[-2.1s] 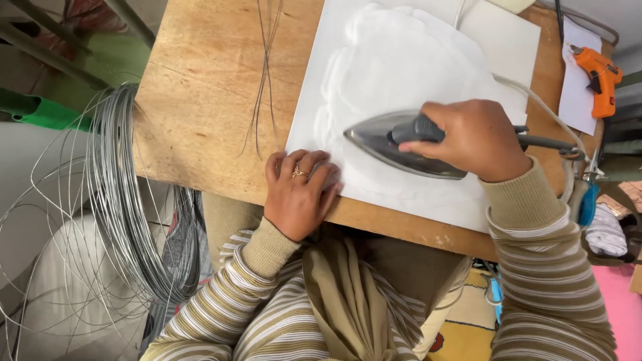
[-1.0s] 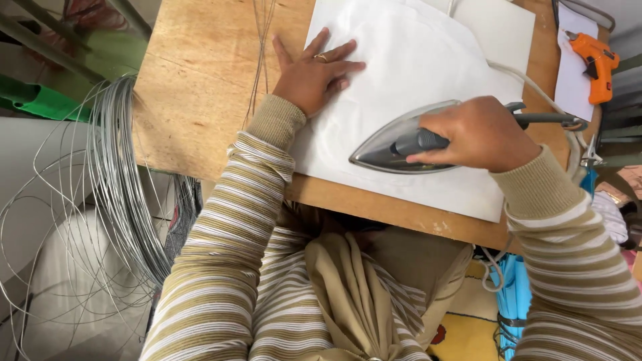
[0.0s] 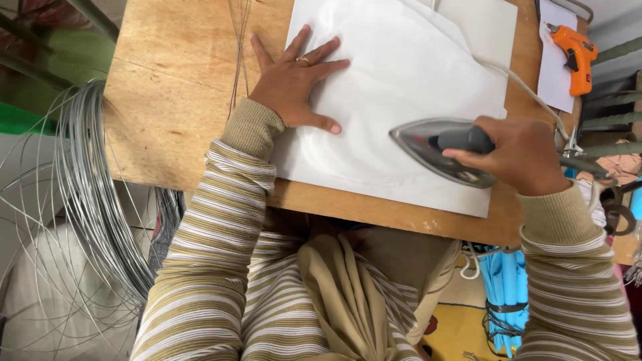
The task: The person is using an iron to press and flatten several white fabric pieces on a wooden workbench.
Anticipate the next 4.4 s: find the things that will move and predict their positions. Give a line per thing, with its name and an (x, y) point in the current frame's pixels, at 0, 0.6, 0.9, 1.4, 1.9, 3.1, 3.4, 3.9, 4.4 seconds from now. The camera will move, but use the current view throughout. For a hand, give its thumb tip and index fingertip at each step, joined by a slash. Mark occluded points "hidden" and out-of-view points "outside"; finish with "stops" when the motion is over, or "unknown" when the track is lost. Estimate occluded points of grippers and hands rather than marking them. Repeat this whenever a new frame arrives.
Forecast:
grey and steel clothes iron: (456, 150) (434, 92) (440, 92) (442, 90) (451, 106) (423, 128) (431, 133) (424, 134) (459, 132)
left hand: (343, 135)/(349, 61) (341, 140)/(344, 57) (343, 138)/(347, 56) (342, 137)/(348, 58) (344, 137)/(348, 56) (307, 71)/(338, 50) (307, 73)/(340, 50) (323, 75)/(339, 49) (342, 129)/(340, 45)
right hand: (449, 152)/(480, 151) (419, 59)/(470, 68) (428, 60)/(476, 71) (430, 59)/(477, 68) (429, 87)/(489, 88) (391, 152)/(433, 132) (400, 158)/(439, 139) (390, 161)/(428, 141) (444, 127)/(495, 129)

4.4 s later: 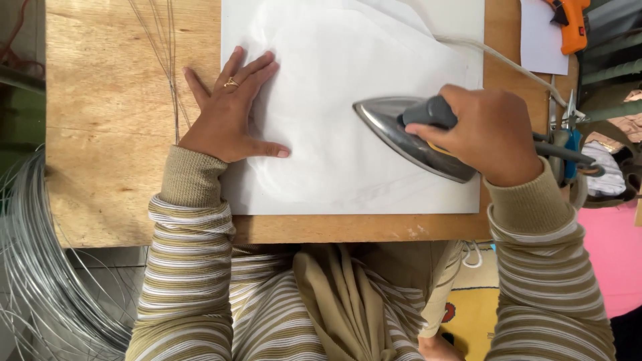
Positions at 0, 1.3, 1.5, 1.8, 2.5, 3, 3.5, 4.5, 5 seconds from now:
grey and steel clothes iron: (426, 132) (563, 159) (560, 166) (553, 170) (554, 170) (555, 169) (561, 172) (538, 153) (381, 125)
white petal-shaped fabric piece: (349, 102) (349, 102) (349, 102) (349, 102) (361, 97) (427, 54) (483, 156) (357, 109) (345, 119)
left hand: (292, 156)/(275, 64) (372, 183)/(373, 154) (377, 172)/(374, 157) (365, 162)/(368, 168) (362, 156)/(368, 153) (358, 32)/(388, 24) (518, 140)/(577, 140) (333, 0)/(343, 3) (326, 196)/(325, 168)
right hand: (410, 129)/(464, 124) (587, 133)/(635, 136) (584, 144)/(620, 150) (571, 146)/(603, 159) (569, 147)/(600, 157) (574, 145)/(612, 161) (581, 147)/(620, 155) (536, 136)/(602, 165) (364, 117)/(394, 97)

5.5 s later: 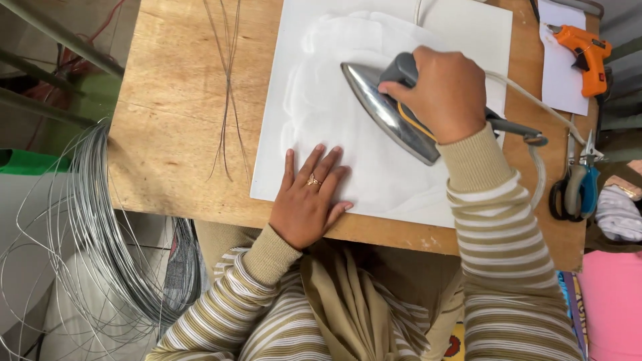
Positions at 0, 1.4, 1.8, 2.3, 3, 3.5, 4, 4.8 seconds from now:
grey and steel clothes iron: (401, 107) (422, 113) (407, 115) (409, 129) (425, 157) (417, 160) (422, 154) (382, 147)
left hand: (354, 202)/(346, 168) (366, 170)/(339, 122) (367, 172)/(339, 126) (337, 163)/(316, 122) (292, 151)/(306, 126) (286, 151)/(296, 119) (261, 149)/(268, 111) (229, 122)/(219, 119)
right hand: (378, 87)/(426, 83) (404, 88)/(450, 87) (387, 99)/(436, 93) (387, 123)/(438, 111) (416, 182)/(419, 157) (405, 189)/(408, 161) (405, 171)/(445, 159) (364, 159)/(378, 138)

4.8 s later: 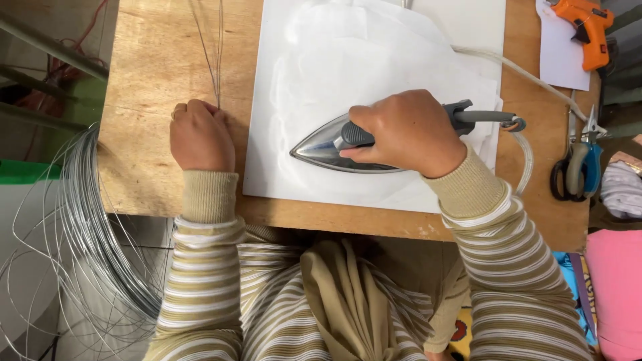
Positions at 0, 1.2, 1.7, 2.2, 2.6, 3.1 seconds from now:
grey and steel clothes iron: (371, 138) (394, 86) (399, 95) (407, 84) (406, 88) (398, 85)
bunch of thin cut wires: (216, 80) (227, 56) (191, 74) hidden hidden hidden
left hand: (221, 121)/(210, 119) (205, 84)/(208, 89) (201, 48)/(204, 50) outside outside (278, 47)/(268, 47)
right hand: (353, 152)/(367, 129) (371, 62)/(419, 59) (374, 77)/(425, 69) (389, 75)/(415, 68) (389, 84)/(413, 71) (375, 70)/(420, 62)

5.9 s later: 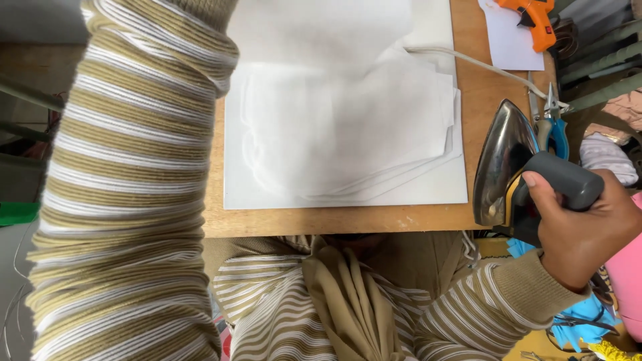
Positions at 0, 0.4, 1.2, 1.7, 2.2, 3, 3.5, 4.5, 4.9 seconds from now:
grey and steel clothes iron: (522, 175) (538, 176) (509, 162) (540, 173) (528, 186) (555, 197) (570, 203) (370, 118) (378, 106)
white petal-shaped fabric piece: hidden (408, 22) (328, 134) (310, 129) (297, 126) (392, 141) (436, 121) (326, 126) (326, 126)
right hand: (529, 170)/(563, 195) (548, 168)/(587, 191) (521, 156)/(563, 170) (553, 170)/(601, 176) (538, 180)/(576, 194) unknown

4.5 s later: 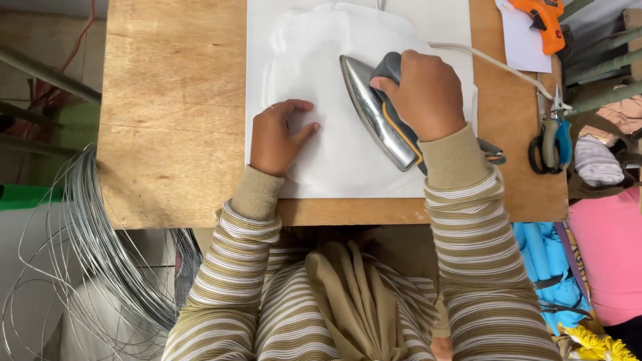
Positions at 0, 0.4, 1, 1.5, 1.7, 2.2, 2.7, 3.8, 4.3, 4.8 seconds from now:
grey and steel clothes iron: (391, 110) (398, 98) (415, 109) (378, 105) (376, 106) (363, 103) (389, 132) (383, 161) (391, 108) (399, 118)
left hand: (315, 126)/(311, 109) (312, 125)/(308, 109) (312, 124)/(308, 108) (298, 120)/(296, 104) (304, 124)/(293, 106) (297, 139)/(278, 125) (290, 136)/(277, 125) (284, 129)/(279, 124) (304, 136)/(282, 123) (340, 114)/(315, 77)
right hand: (376, 79)/(412, 84) (385, 65)/(421, 71) (403, 76)/(432, 83) (362, 77)/(402, 78) (355, 83)/(399, 79) (338, 82)/(382, 74) (374, 134)/(399, 117) (378, 193)/(373, 166) (373, 86)/(415, 83) (388, 90)/(427, 95)

